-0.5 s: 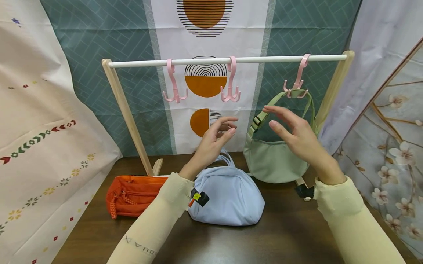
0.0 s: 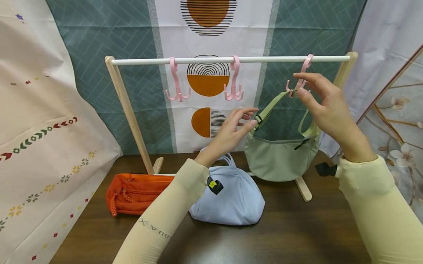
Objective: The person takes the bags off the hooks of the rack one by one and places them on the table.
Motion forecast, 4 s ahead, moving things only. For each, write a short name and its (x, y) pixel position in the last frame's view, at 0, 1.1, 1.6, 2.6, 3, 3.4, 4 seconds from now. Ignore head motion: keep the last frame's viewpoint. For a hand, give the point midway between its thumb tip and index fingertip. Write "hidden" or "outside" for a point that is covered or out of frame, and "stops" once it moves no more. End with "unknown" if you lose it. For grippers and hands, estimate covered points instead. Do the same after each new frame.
green shoulder bag: (280, 158) (280, 158) (280, 159) (281, 150) (277, 161) (270, 171) (258, 161)
left hand: (256, 116) (273, 105) (266, 107) (298, 72) (296, 76) (292, 83) (270, 83)
right hand: (296, 82) (303, 53) (303, 56) (303, 57) (304, 57) (307, 56) (281, 115)

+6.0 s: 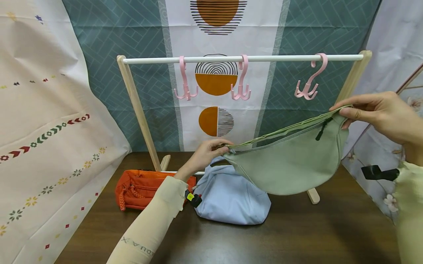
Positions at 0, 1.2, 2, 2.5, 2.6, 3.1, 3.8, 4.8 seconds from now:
green shoulder bag: (291, 163) (304, 165) (317, 194) (312, 198) (310, 198) (308, 199) stops
left hand: (230, 147) (251, 160) (268, 167) (267, 171) (265, 171) (263, 172) (262, 167) (241, 149)
right hand: (336, 110) (366, 117) (371, 155) unknown

